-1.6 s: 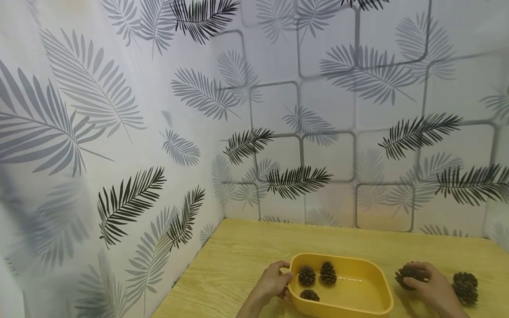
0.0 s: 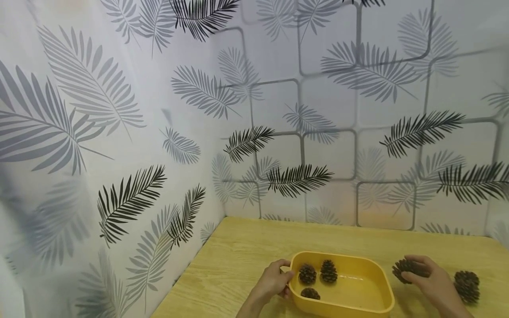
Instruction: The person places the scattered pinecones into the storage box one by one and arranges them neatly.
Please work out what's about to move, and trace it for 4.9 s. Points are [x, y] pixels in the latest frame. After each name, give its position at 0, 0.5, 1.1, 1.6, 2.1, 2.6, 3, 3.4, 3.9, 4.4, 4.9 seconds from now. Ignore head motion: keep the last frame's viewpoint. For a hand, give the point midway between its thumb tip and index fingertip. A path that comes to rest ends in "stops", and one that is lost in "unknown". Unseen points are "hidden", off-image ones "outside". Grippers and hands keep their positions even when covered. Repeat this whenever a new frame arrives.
brown pinecone: [406, 270] [399, 267] [390, 264] [381, 264] [373, 266] [365, 269] [361, 270] [357, 271] [350, 270] [345, 271] [340, 271]
right hand: [392, 253] [385, 250] [376, 248] [368, 247] [362, 250] [354, 252] [351, 254] [348, 254] [341, 254] [335, 256] [330, 256]

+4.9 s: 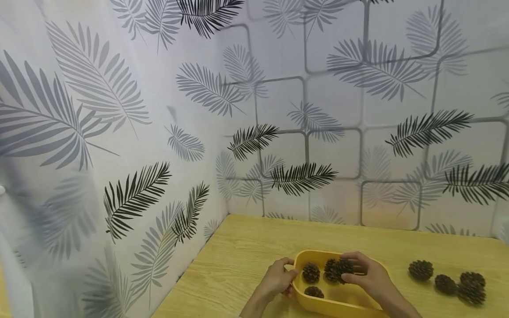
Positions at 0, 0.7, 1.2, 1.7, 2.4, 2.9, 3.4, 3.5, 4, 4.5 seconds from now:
brown pinecone: [344, 270] [338, 276] [336, 281] [337, 286] [337, 290] [336, 291] [336, 290] [336, 290] [340, 293] [341, 294]
right hand: [334, 255] [329, 262] [328, 267] [327, 271] stops

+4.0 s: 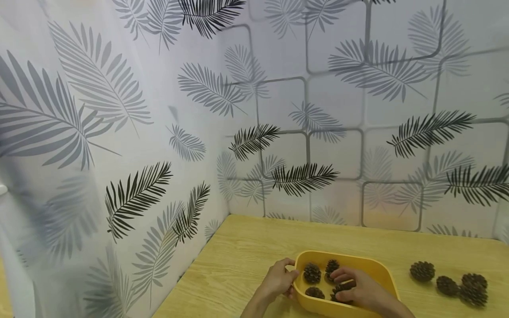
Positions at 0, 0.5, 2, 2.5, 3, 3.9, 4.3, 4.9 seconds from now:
right hand: [328, 275] [328, 275] [337, 262] [343, 259] [354, 258] [364, 257] [367, 256] [375, 250]

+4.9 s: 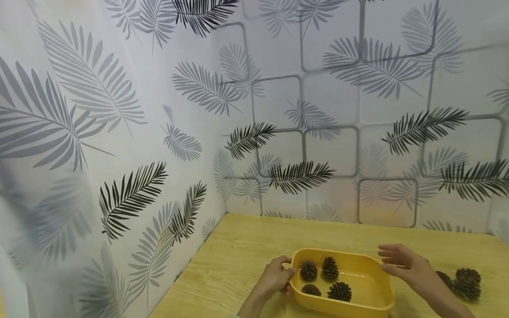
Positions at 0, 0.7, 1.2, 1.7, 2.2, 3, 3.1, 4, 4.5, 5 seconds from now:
right hand: [370, 247] [392, 239] [396, 240] [406, 236] [413, 236] [415, 238] [415, 239] [406, 243] [399, 248] [398, 254]

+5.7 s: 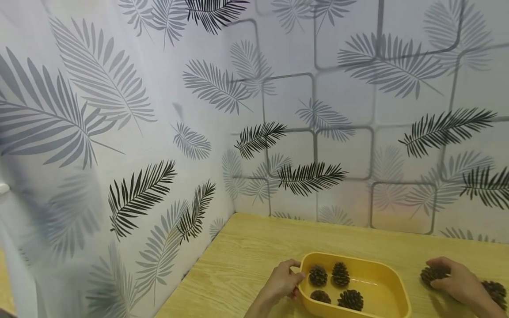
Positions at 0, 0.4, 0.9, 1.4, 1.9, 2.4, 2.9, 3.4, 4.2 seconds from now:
brown pinecone: [434, 276] [435, 276] [434, 272] [434, 269] [433, 266] [431, 265] [431, 265] [430, 259] [399, 258]
right hand: [416, 267] [417, 268] [413, 261] [414, 253] [413, 250] [412, 248] [413, 245] [414, 240] [387, 241]

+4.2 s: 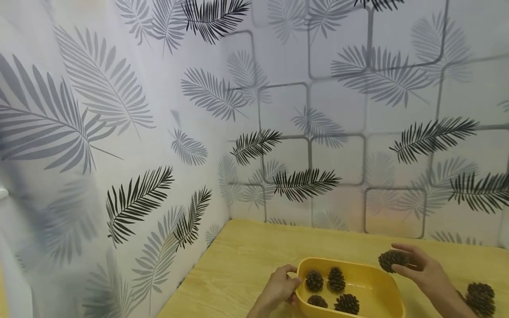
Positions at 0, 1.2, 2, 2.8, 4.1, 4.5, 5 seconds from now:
brown pinecone: [393, 261] [373, 262] [366, 267] [363, 270] [362, 277] stops
right hand: [381, 245] [363, 248] [355, 253] [350, 258] [348, 267] stops

